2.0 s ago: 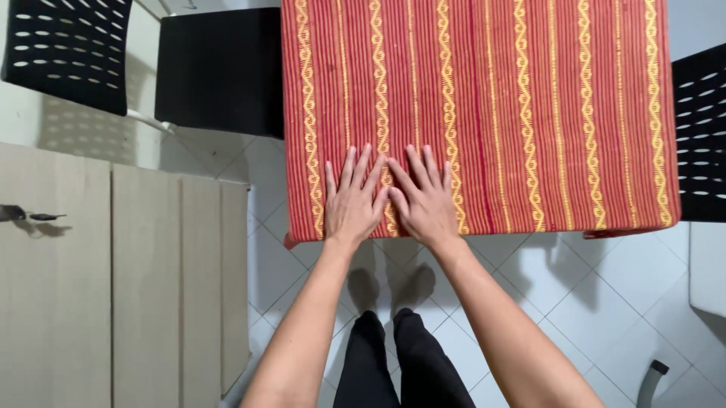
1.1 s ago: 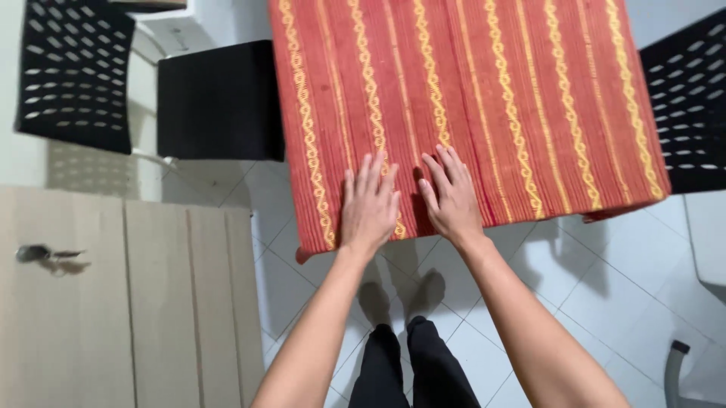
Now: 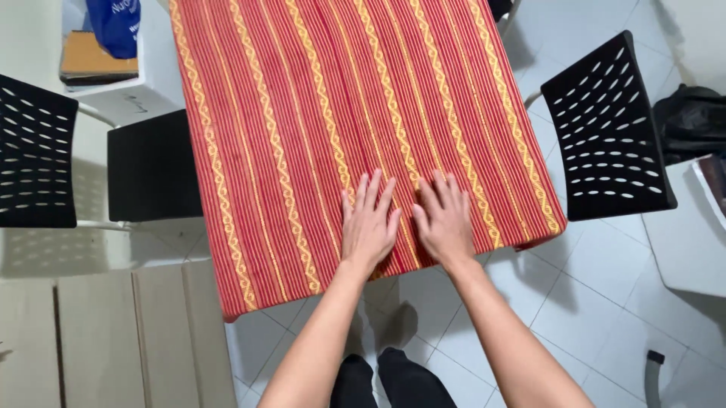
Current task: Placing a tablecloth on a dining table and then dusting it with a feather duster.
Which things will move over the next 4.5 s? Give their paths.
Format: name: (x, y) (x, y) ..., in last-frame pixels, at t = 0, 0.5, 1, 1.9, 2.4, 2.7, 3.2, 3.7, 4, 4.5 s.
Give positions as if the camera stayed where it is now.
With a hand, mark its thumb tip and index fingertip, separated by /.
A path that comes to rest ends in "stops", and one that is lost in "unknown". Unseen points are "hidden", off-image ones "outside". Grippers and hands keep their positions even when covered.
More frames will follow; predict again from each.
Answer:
left hand: (399, 210)/(391, 177) (408, 200)/(405, 171) (408, 128)/(403, 99) (409, 64)/(401, 39) (404, 55)/(396, 31) (403, 53)/(395, 29) (380, 61)/(369, 33) (286, 90)/(270, 70) (303, 92)/(296, 70) (227, 122)/(210, 99)
right hand: (415, 207)/(423, 178) (455, 187)/(462, 157) (413, 128)/(419, 101) (409, 69)/(410, 45) (443, 38)/(452, 10) (409, 33)/(413, 7) (398, 42)/(397, 16) (377, 47)/(383, 25) (301, 81)/(293, 59) (292, 88)/(291, 61)

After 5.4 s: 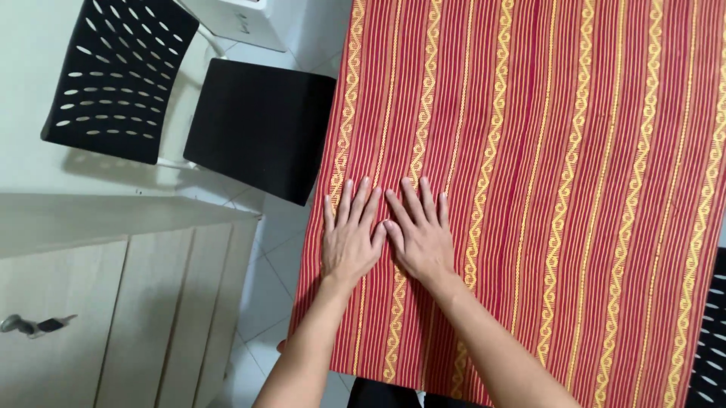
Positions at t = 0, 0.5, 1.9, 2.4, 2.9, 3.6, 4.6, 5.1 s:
left hand: (383, 224)/(374, 185) (374, 218)/(371, 188) outside outside outside outside outside outside
right hand: (386, 222)/(391, 188) (436, 230)/(442, 205) outside outside outside outside outside outside

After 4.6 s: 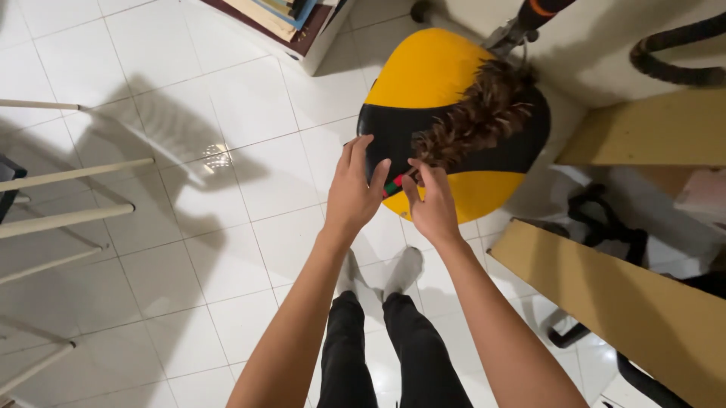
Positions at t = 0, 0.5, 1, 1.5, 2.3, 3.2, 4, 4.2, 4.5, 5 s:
brown feather duster: (471, 122) (474, 116) (456, 112) (249, 100) outside outside outside outside outside outside
left hand: (387, 161)/(369, 134) (370, 163)/(356, 141) (321, 180)/(299, 156) (25, 351)/outside outside outside outside outside outside outside
right hand: (402, 179)/(410, 160) (393, 172)/(401, 175) (418, 199)/(427, 194) (282, 275)/(297, 261) outside outside outside outside outside outside

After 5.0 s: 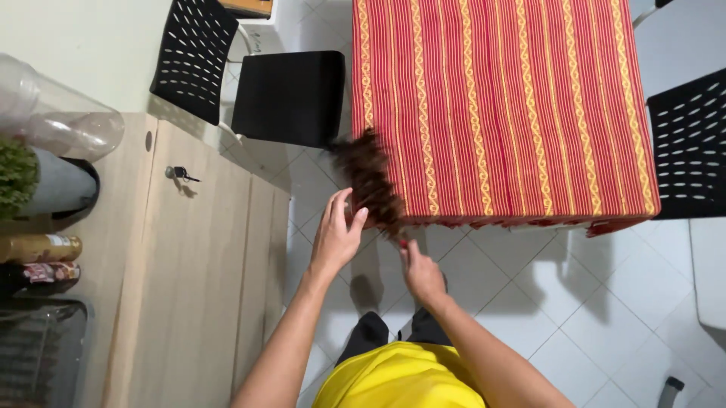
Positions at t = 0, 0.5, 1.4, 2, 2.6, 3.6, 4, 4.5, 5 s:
brown feather duster: (372, 184) (453, 132) (363, 171) (545, 172) (554, 142) (660, 158) (530, 138) (633, 155) (583, 75)
left hand: (364, 211)/(348, 188) (343, 201)/(330, 179) (373, 205)/(364, 179) (490, 195)/(478, 169) (572, 193)/(552, 167) (589, 179)/(566, 155) (599, 181)/(578, 157) (602, 159)/(581, 136) (563, 113)/(543, 94)
right hand: (407, 248)/(414, 247) (453, 213)/(458, 212) (400, 252)/(406, 250) (542, 247)/(546, 246) (551, 221)/(551, 215) (631, 228)/(633, 223) (556, 216)/(557, 211) (622, 229)/(623, 226) (584, 149)/(582, 149)

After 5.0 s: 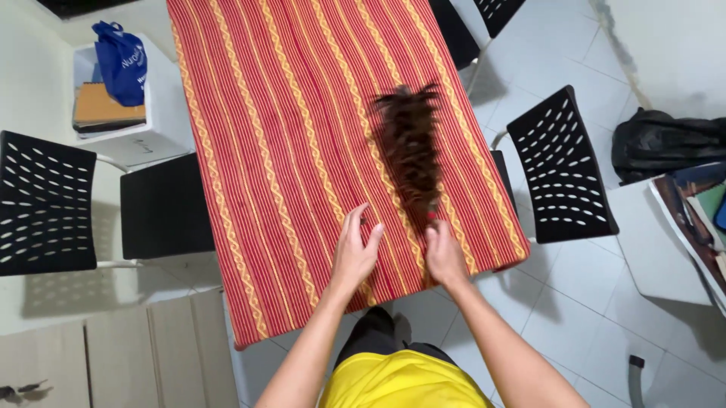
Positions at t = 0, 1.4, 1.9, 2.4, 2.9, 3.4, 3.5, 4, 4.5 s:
brown feather duster: (412, 156) (342, 141) (453, 86) (379, 99) (462, 82) (363, 84) (343, 90) (260, 132) (258, 113)
left hand: (380, 225)/(363, 203) (371, 154)/(350, 138) (388, 154)/(362, 141) (381, 153)/(355, 141) (333, 163)/(311, 149) (276, 171)/(258, 156) (271, 173)/(252, 158) (240, 191)/(223, 178) (220, 180)/(203, 166)
right hand: (432, 228)/(436, 223) (400, 189)/(401, 180) (481, 143)/(481, 138) (428, 154)/(426, 150) (466, 147)/(475, 138) (379, 152)/(387, 144) (362, 158)/(370, 150) (291, 195)/(298, 188) (298, 178)/(303, 172)

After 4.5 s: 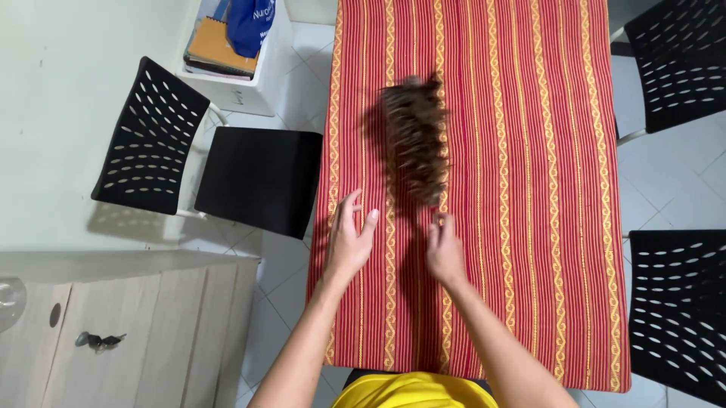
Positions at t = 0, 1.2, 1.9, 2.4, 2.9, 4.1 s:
brown feather duster: (417, 143) (429, 139) (328, 198) (361, 209) (334, 214) (365, 73)
left hand: (376, 211)/(359, 187) (364, 201)/(347, 180) (351, 256)/(332, 230) (315, 327)/(293, 293) (209, 318)/(198, 274) (268, 72)/(264, 43)
right hand: (435, 225)/(436, 217) (433, 214)/(440, 207) (372, 271)/(372, 267) (391, 307)/(393, 293) (327, 314)/(335, 303) (338, 168)/(348, 166)

